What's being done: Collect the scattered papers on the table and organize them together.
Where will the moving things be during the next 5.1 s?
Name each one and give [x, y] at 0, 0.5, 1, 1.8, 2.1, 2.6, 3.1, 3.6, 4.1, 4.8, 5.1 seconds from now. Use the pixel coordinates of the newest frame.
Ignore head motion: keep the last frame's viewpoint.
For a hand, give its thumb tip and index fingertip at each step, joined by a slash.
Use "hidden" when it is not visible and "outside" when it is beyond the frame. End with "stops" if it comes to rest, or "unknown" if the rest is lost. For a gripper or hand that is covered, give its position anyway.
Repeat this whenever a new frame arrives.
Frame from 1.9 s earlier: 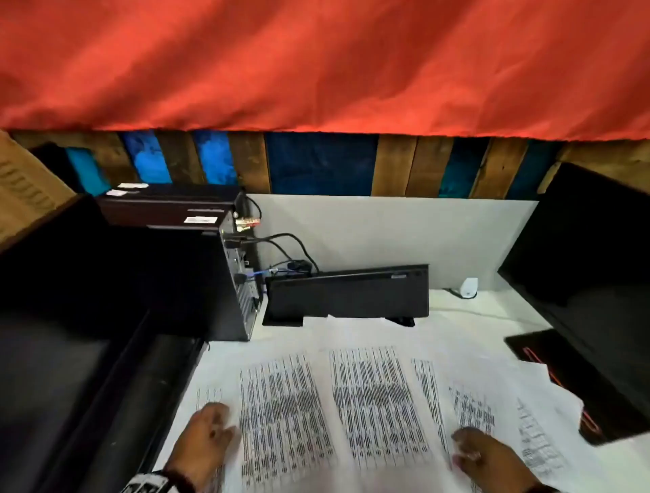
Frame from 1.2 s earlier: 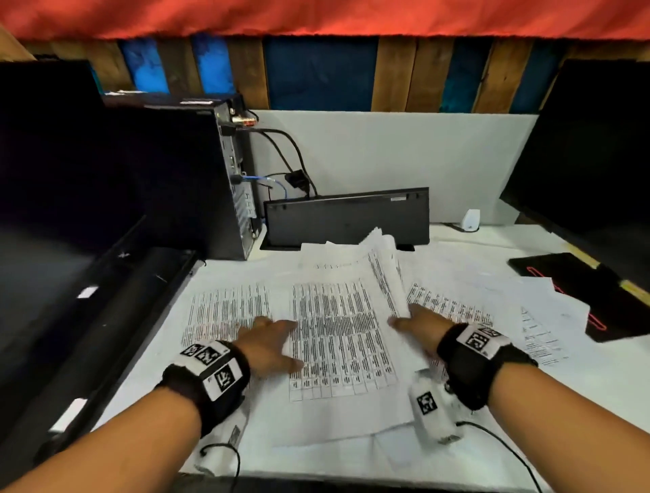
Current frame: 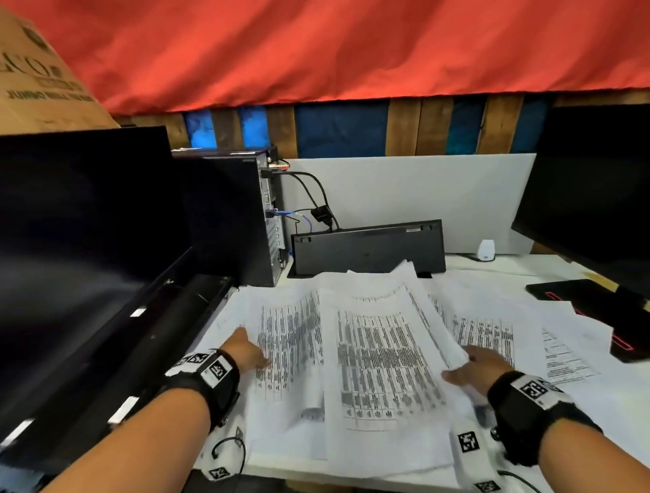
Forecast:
stack of printed papers: [384, 366] [395, 294] [357, 384] [352, 388] [350, 389] [364, 445] [357, 390] [354, 391] [355, 388] [362, 389] [358, 385]
printed sheets with table: [286, 348] [310, 365] hidden hidden hidden hidden hidden hidden hidden hidden hidden
few printed sheets: [483, 333] [483, 333] [483, 333] [456, 345] [479, 252] [402, 329] hidden hidden hidden hidden hidden
bunch of printed sheets: [569, 351] [569, 351] [569, 351] [569, 351] [569, 351] [569, 351] [569, 351] [530, 338] [514, 233] [383, 380] hidden
left hand: [265, 363]/[243, 342] [301, 346]/[298, 348] [308, 375]/[291, 363] [309, 378]/[286, 360] [307, 372]/[283, 358] [300, 329]/[294, 352] [314, 383]/[284, 357] [315, 387]/[286, 358] [314, 386]/[284, 357] [309, 334]/[303, 356] [324, 379]/[293, 358]
right hand: [441, 376]/[452, 361] [473, 301]/[473, 286] [445, 367]/[435, 358] [483, 353]/[502, 345] [526, 238]/[526, 230] [456, 313]/[458, 302] [457, 343]/[477, 344] [521, 356]/[550, 359] [547, 213]/[550, 219] [421, 344]/[447, 338] [403, 354]/[425, 374]

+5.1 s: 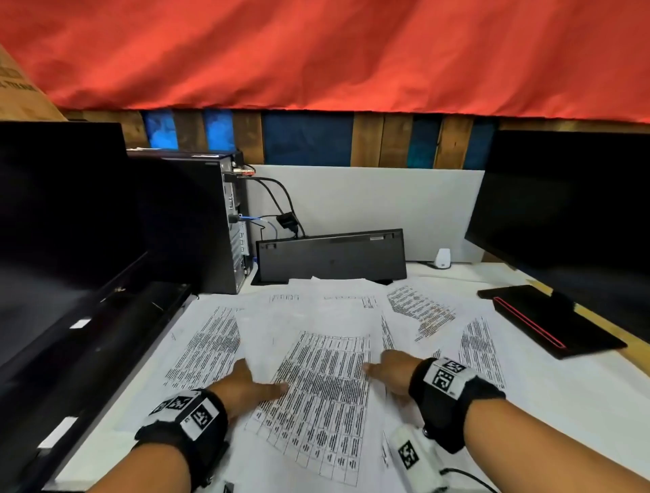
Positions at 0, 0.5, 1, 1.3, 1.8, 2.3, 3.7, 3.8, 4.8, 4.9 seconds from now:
stack of printed papers: [320, 391] [322, 386] [322, 390] [322, 393] [332, 433] [319, 381] [332, 361] stops
bunch of printed pages: [447, 325] [437, 316] [431, 295] [444, 226] [344, 327] hidden hidden hidden hidden hidden
sheaf of printed papers: [205, 348] [205, 348] [205, 348] [205, 348] [205, 348] [205, 348] [205, 348] [205, 348] [222, 337] [224, 337]
left hand: [286, 387]/[255, 367] [274, 383]/[252, 363] [273, 387]/[250, 367] [274, 387]/[249, 369] [263, 337]/[258, 362] [273, 373]/[242, 365] [290, 369]/[269, 338] [304, 370]/[280, 340] [229, 355]/[178, 347] [220, 358]/[165, 346]
right hand: [365, 358]/[385, 377] [449, 335]/[478, 347] [451, 320]/[455, 321] [478, 224]/[481, 229] [401, 316]/[407, 314] [392, 358]/[403, 351] [411, 348]/[418, 365] [396, 335]/[410, 356] [395, 360]/[412, 354] [395, 361]/[412, 354]

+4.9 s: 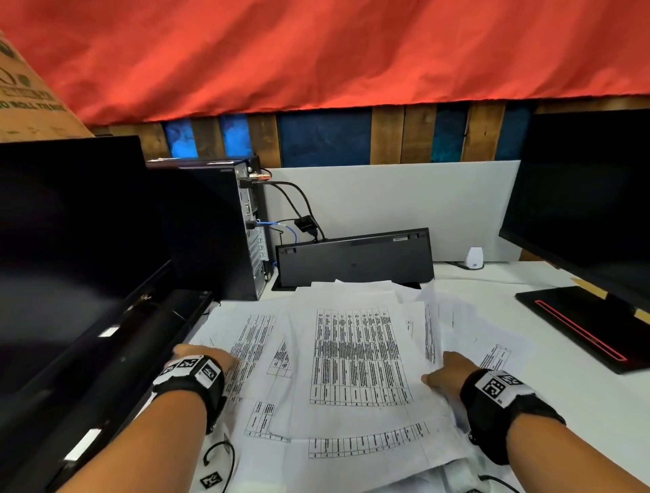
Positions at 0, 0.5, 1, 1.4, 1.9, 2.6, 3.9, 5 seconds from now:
stack of printed papers: [357, 374] [357, 373] [357, 371] [359, 370] [354, 379] [351, 382] [346, 392] [355, 384]
sheaf of printed papers: [244, 346] [255, 325] [248, 256] [261, 241] [336, 379] hidden hidden hidden
left hand: [240, 367]/[187, 355] [233, 350]/[237, 341] [187, 236]/[198, 224] [176, 243]/[182, 239] [291, 395]/[287, 376] [279, 376]/[280, 357] [301, 348]/[301, 378] [307, 380]/[278, 345]
right hand: [424, 374]/[442, 366] [425, 370]/[444, 361] [424, 368]/[446, 358] [423, 372]/[443, 364] [449, 320]/[436, 347] [482, 329]/[474, 320] [412, 300]/[403, 294] [431, 366]/[443, 332]

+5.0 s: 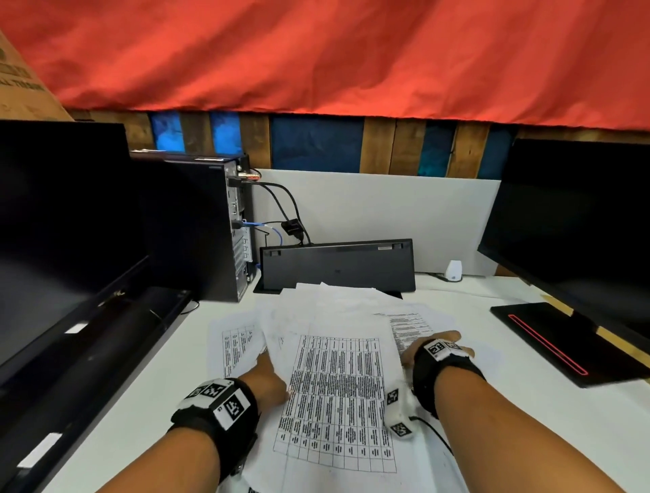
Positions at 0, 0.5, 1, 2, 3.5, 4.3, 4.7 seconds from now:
stack of printed papers: [335, 391] [335, 391] [336, 396] [346, 395] [362, 386] [382, 380] [377, 387]
single printed sheet: [414, 330] [402, 282] [387, 223] [359, 370] hidden hidden hidden
small bundle of printed sheets: [236, 346] [236, 346] [236, 346] [236, 346] [236, 346] [253, 355] [256, 349]
left hand: [287, 385]/[259, 349] [280, 387]/[265, 346] [279, 397]/[279, 380] [279, 337]/[276, 361] [317, 388]/[291, 359] [254, 364]/[231, 353] [278, 367]/[268, 360]

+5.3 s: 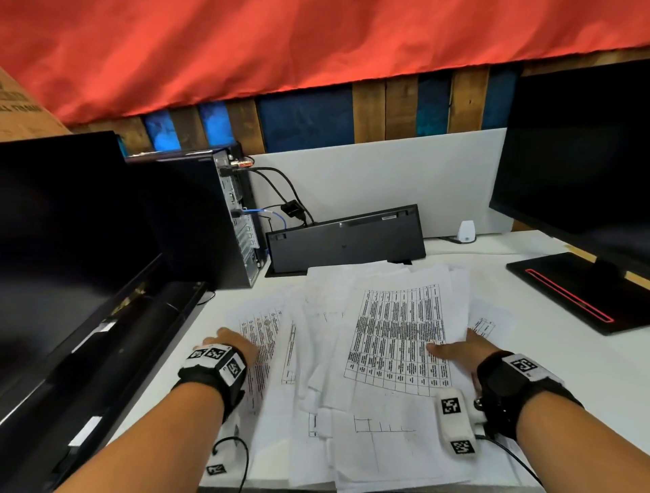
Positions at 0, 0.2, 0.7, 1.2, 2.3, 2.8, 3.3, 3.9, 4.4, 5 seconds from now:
stack of printed papers: [391, 356] [390, 357] [389, 354] [390, 352] [388, 353] [391, 343] [399, 320] [394, 349] [391, 368] [397, 352]
small bundle of printed sheets: [262, 346] [260, 345] [275, 311] [272, 304] [276, 323] [275, 311] [275, 308] [275, 301] [343, 250] hidden
printed sheet: hidden hidden hidden hidden hidden hidden hidden hidden [275, 367] [286, 335]
left hand: [258, 347]/[227, 345] [265, 352]/[242, 354] [295, 344]/[258, 332] [280, 328]/[267, 315] [281, 315]/[262, 322] [287, 332]/[269, 320] [307, 328]/[267, 322] [252, 297]/[245, 293] [281, 208]/[282, 193] [300, 322]/[275, 329]
right hand: [418, 345]/[434, 333] [423, 346]/[440, 335] [424, 345]/[439, 335] [419, 347]/[438, 336] [427, 345]/[439, 334] [423, 343]/[442, 326] [437, 342]/[449, 327] [435, 343]/[453, 341] [438, 342]/[451, 341] [435, 358]/[436, 334]

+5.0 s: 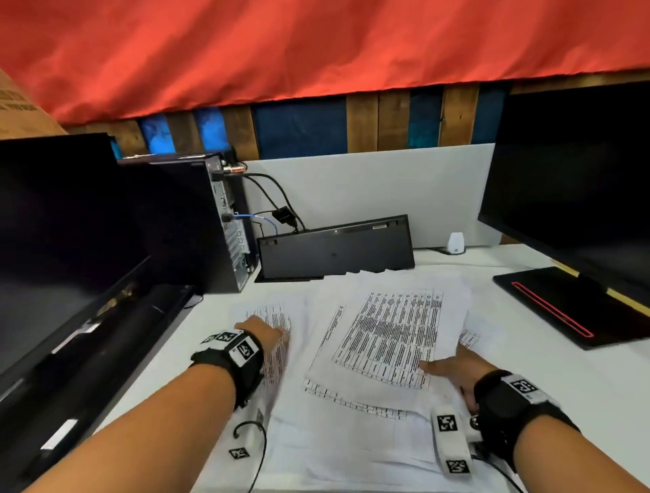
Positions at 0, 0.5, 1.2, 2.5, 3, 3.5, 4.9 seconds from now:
stack of printed papers: [381, 361] [377, 357] [394, 372] [378, 350] [355, 366] [342, 370] [330, 365]
printed sheet: [269, 341] [276, 299] [336, 304] hidden hidden hidden hidden
left hand: [285, 328]/[260, 335] [284, 332]/[274, 339] [313, 308]/[308, 299] [258, 322]/[256, 331] [267, 343]/[262, 352] [267, 365]/[258, 364] [282, 326]/[283, 354]
right hand: [418, 368]/[420, 343] [417, 365]/[422, 336] [413, 358]/[421, 341] [421, 365]/[432, 345] [406, 363]/[417, 356] [425, 370]/[422, 373] [415, 353]/[405, 352]

